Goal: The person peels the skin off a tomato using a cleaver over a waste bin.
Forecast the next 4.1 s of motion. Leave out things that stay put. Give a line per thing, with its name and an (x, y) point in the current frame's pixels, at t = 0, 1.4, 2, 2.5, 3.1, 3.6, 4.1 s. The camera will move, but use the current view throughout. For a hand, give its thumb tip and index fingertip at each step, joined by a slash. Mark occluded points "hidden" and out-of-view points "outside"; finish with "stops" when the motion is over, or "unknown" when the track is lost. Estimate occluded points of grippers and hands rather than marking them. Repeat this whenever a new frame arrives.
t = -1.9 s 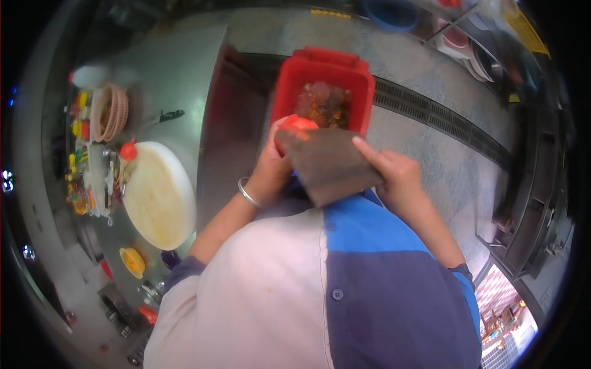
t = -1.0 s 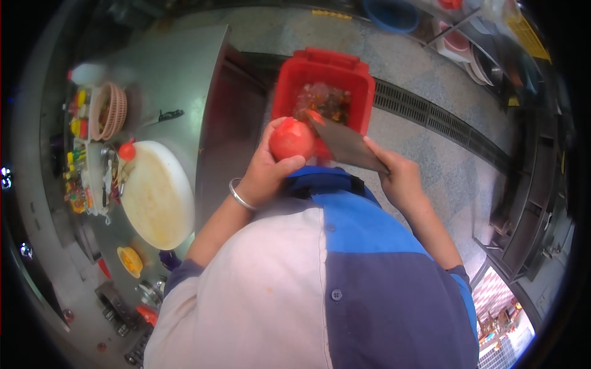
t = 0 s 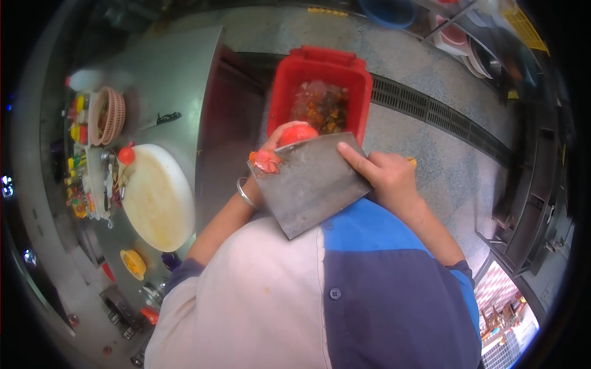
red tomato: (297, 137) (285, 142) (295, 155) (294, 151) (291, 147) (288, 143) (296, 138)
steel cleaver: (312, 182) (323, 173) (345, 145) (308, 204) (322, 185) (317, 197) (305, 193)
left hand: (299, 156)/(305, 123) (302, 169)/(296, 132) (310, 174)/(301, 136) (308, 176)/(298, 132) (305, 172)/(300, 136) (293, 171)/(282, 120) (300, 158)/(300, 119)
right hand: (364, 175)/(341, 147) (363, 178)/(345, 150) (378, 164)/(362, 138) (357, 188)/(336, 161) (372, 178)/(349, 153) (359, 194)/(342, 164) (359, 186)/(336, 157)

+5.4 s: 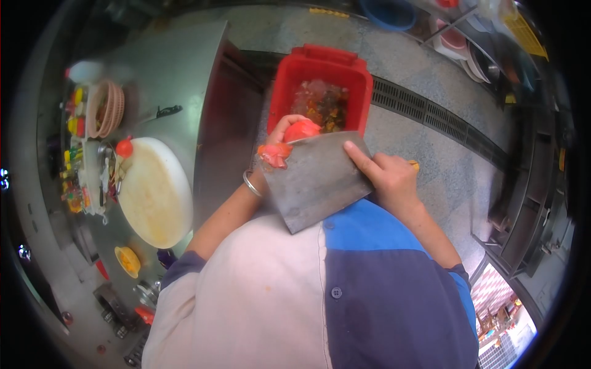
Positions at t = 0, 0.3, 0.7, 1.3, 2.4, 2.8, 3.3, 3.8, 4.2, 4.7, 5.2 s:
red tomato: (302, 133) (298, 132) (290, 127) (281, 131) (284, 106) (288, 114) (272, 121) (286, 123) (274, 130) (284, 130) (289, 119)
steel cleaver: (317, 179) (335, 165) (337, 146) (328, 142) (295, 155) (283, 162) (317, 148) (283, 172) (320, 157) (334, 142) (294, 167)
left hand: (311, 146)/(306, 122) (312, 148)/(307, 120) (314, 143)/(306, 115) (289, 151)/(292, 113) (286, 121)/(293, 94) (296, 133)/(299, 102) (295, 144)/(295, 100) (295, 139)/(297, 113) (297, 148)/(296, 113) (295, 145)/(296, 115) (292, 130)/(294, 107)
right hand: (369, 175)/(348, 144) (376, 175)/(357, 149) (378, 173)/(364, 142) (362, 179)/(352, 145) (343, 173)/(329, 135) (337, 184)/(323, 144) (353, 179)/(343, 144) (336, 187)/(321, 151) (358, 184)/(348, 151) (360, 175)/(356, 143) (345, 186)/(334, 148)

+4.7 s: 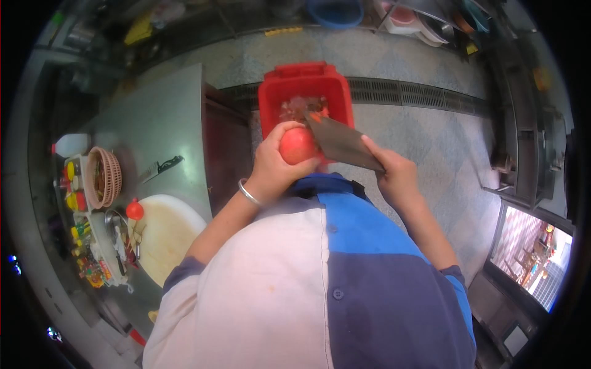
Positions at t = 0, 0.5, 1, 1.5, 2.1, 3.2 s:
red tomato: (298, 146) (297, 136) (295, 142) (274, 132) (289, 123) (289, 125)
steel cleaver: (342, 143) (317, 175) (337, 143) (356, 126) (319, 164) (306, 173)
left hand: (312, 156)/(304, 129) (304, 144)/(297, 124) (307, 148)/(295, 120) (245, 113)/(280, 109) (281, 127)/(295, 109) (289, 137)/(282, 107)
right hand: (372, 165)/(362, 137) (365, 177)/(347, 146) (375, 162)/(360, 136) (358, 166)/(356, 168) (352, 178)/(339, 143) (353, 176)/(334, 141)

